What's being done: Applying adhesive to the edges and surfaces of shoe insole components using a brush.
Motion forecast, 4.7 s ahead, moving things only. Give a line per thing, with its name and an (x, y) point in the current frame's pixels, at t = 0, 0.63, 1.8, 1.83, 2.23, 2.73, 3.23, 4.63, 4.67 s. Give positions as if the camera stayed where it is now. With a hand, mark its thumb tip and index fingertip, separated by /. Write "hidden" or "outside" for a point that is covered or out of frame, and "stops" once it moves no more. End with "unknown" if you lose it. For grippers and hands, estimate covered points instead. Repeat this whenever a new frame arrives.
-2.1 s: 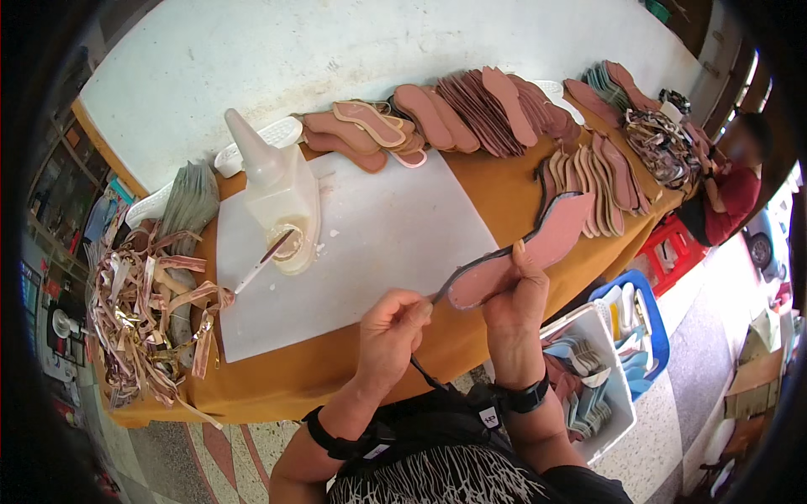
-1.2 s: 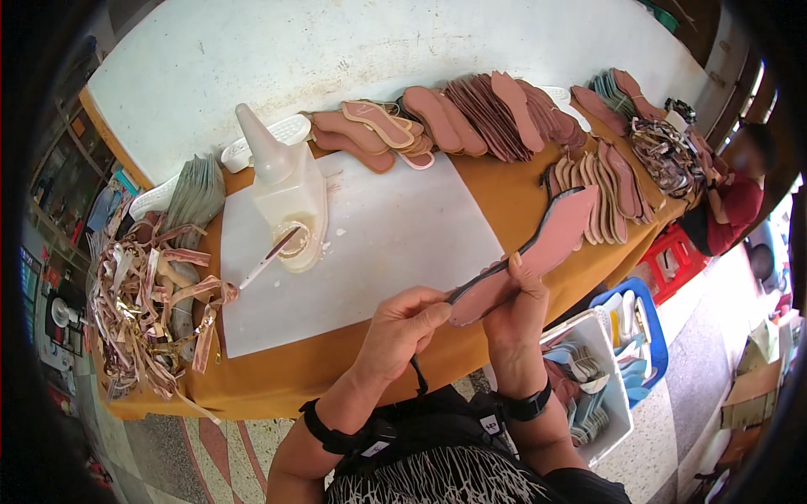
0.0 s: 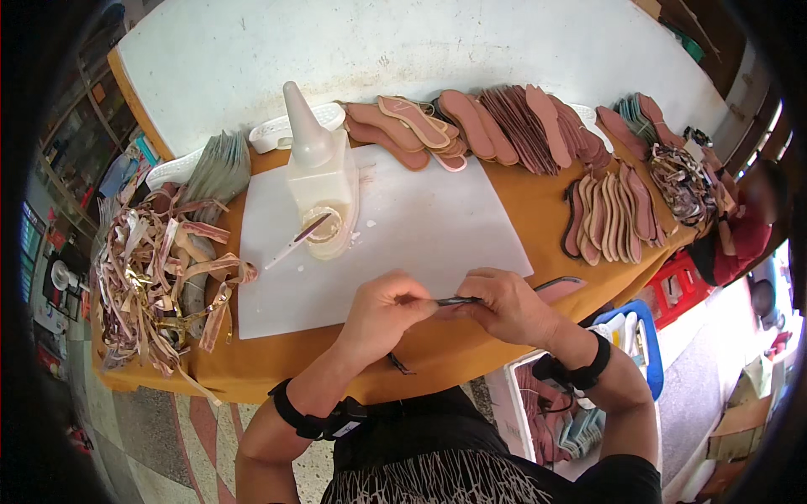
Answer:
pink pointed insole: (535, 295) (541, 298) (468, 311) (467, 311) (491, 321) (475, 321) (467, 322) stops
black edging strip: (448, 301) (431, 304) (452, 295) (452, 295) (442, 291) (451, 273) (457, 268) (479, 280) (478, 280)
left hand: (432, 301)/(429, 303) (423, 284)/(417, 292) (438, 289)/(428, 299) (438, 288)/(428, 299) (429, 277)/(422, 292) (438, 278)/(437, 284) (451, 276)/(450, 280) (463, 291)/(463, 291) (464, 293)/(464, 292)
right hand: (466, 311)/(467, 298) (471, 310)/(479, 301) (477, 313)/(484, 310) (478, 313)/(484, 311) (490, 300)/(498, 298) (487, 283)/(493, 283) (487, 277)/(495, 279) (500, 261)/(499, 260) (501, 261)/(500, 261)

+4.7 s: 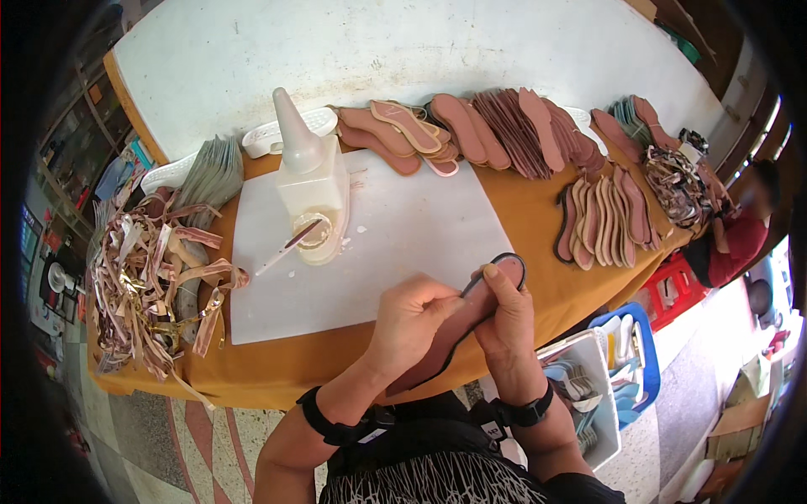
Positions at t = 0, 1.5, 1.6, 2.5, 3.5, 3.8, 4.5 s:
pink pointed insole: (454, 324) (470, 323) (470, 322) (466, 327) (484, 330) stops
right hand: (490, 268)/(489, 267) (494, 277)/(492, 271) (487, 280)/(487, 272) (494, 286)/(498, 278) (504, 275)/(490, 276) (503, 272)/(487, 274) (508, 265)/(494, 269)

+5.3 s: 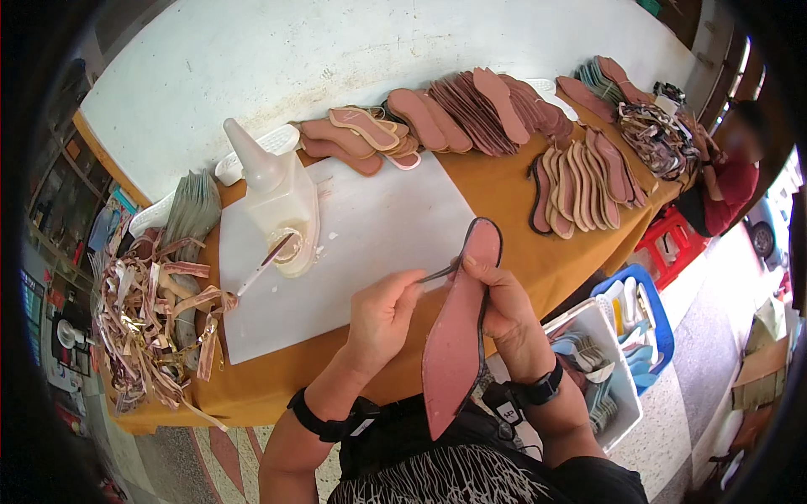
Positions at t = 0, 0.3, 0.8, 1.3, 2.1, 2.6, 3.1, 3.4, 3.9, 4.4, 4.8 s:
black edging strip: (439, 273) (433, 279) (438, 274) (437, 274) (439, 267) (444, 266) (450, 266) (452, 270) (441, 275) (444, 259) (442, 256)
left hand: (419, 292)/(419, 274) (415, 293)/(414, 281) (420, 287)/(419, 280) (419, 284)/(420, 276) (426, 275)/(426, 267) (433, 279)/(436, 274) (430, 298)/(442, 276) (432, 310)/(442, 277) (425, 280)/(431, 272) (428, 269)/(431, 261) (429, 266)/(432, 254)
right hand: (471, 256)/(459, 260) (471, 255)/(458, 260) (469, 255)/(457, 258) (465, 255)/(450, 261) (461, 260)/(447, 262) (460, 261)/(441, 257) (464, 262)/(450, 259) (465, 263)/(453, 262) (464, 262)/(451, 253) (459, 267)/(451, 257) (456, 268)/(447, 260)

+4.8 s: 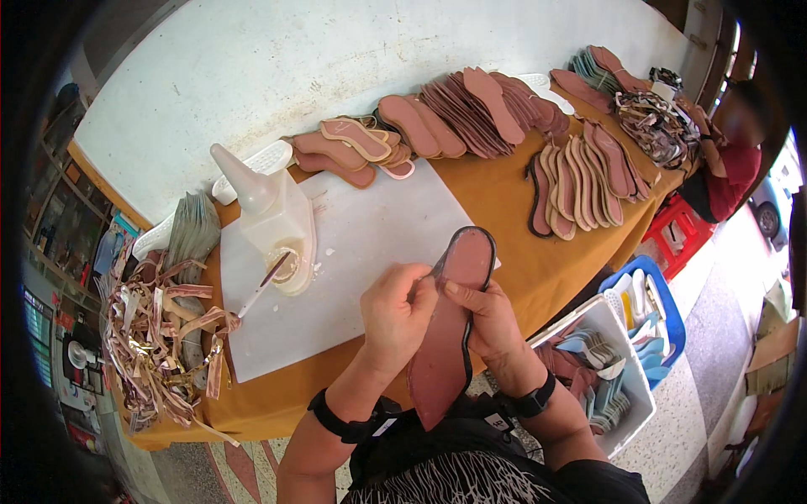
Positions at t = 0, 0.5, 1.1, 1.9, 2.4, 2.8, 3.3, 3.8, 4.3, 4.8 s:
pink pointed insole: (448, 328) (446, 328) (442, 332) (431, 343) (437, 358) (435, 367) (436, 380) (432, 388) (430, 384) (427, 362)
black edging strip: (436, 270) (433, 262) (426, 249) (406, 259) (400, 282) (398, 303) (393, 319) (392, 332) (391, 324) (378, 294)
left hand: (424, 281)/(425, 269) (419, 271)/(421, 262) (412, 265)/(414, 256) (389, 269)/(389, 257) (379, 286)/(383, 274) (376, 302)/(378, 292) (370, 317)/(373, 313) (371, 328)/(366, 322) (372, 324)/(361, 321) (350, 313)/(350, 308)
right hand: (452, 282)/(442, 273) (446, 285)/(438, 277) (433, 298)/(428, 284) (413, 319)/(410, 305) (412, 345)/(406, 327) (412, 364)/(399, 340) (412, 380)/(391, 350) (411, 394)/(384, 365) (412, 389)/(388, 362) (407, 361)/(395, 336)

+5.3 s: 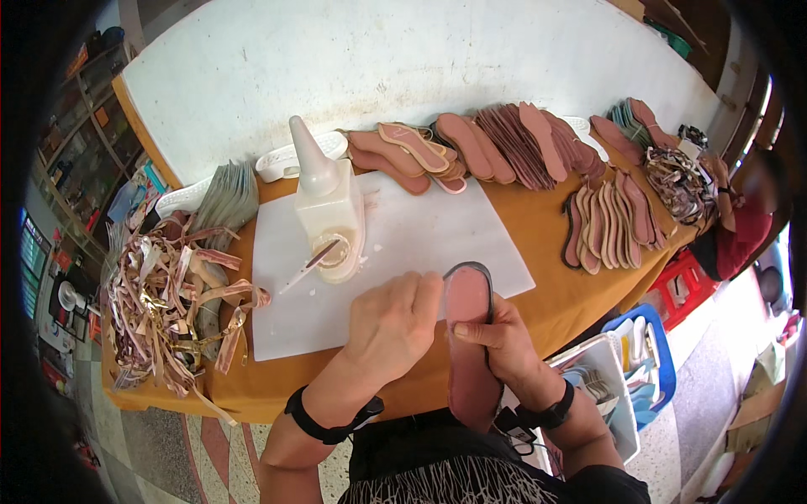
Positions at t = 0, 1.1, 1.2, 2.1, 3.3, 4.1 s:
pink pointed insole: (470, 349) (472, 336) (473, 336) (473, 339) (488, 327) (486, 327)
black edging strip: (449, 272) (463, 274) (466, 274) (479, 276) (487, 304) (477, 311)
left hand: (423, 298)/(428, 286) (450, 306)/(454, 285) (451, 309)/(457, 286) (459, 318)/(472, 294) (450, 332)/(470, 312) (456, 317)/(465, 305)
right hand: (456, 329)/(454, 309) (471, 297)/(475, 276) (471, 298)/(475, 277) (478, 286)/(470, 283) (521, 269)/(515, 264) (486, 299)/(486, 293)

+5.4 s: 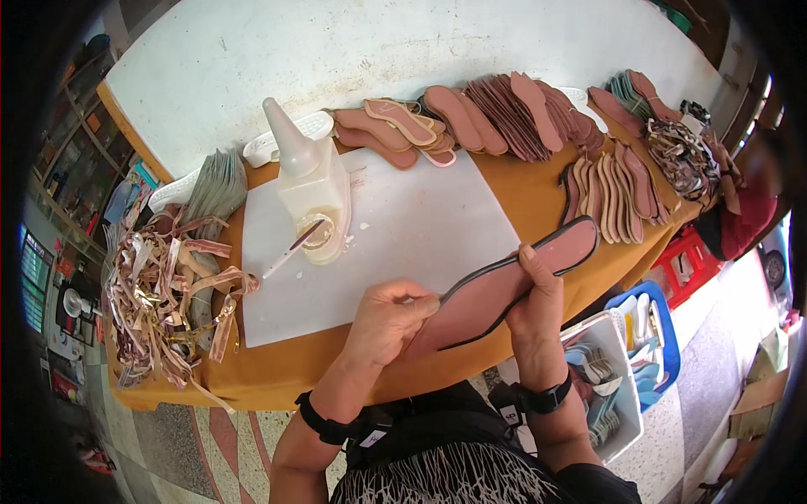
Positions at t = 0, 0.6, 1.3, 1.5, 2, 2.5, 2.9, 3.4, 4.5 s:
black edging strip: (449, 292) (446, 292) (440, 302) (440, 304) (440, 296) (450, 290) (448, 295) (440, 297) (441, 309)
left hand: (434, 300)/(433, 299) (434, 299)/(434, 304) (428, 299)/(434, 304) (428, 299)/(435, 303) (447, 310)/(445, 282) (427, 299)/(437, 290) (420, 319)/(433, 304) (415, 317)/(428, 304) (437, 319)/(428, 313)
right hand: (523, 251)/(524, 244) (528, 250)/(528, 241) (536, 249)/(527, 242) (539, 249)/(530, 245) unknown

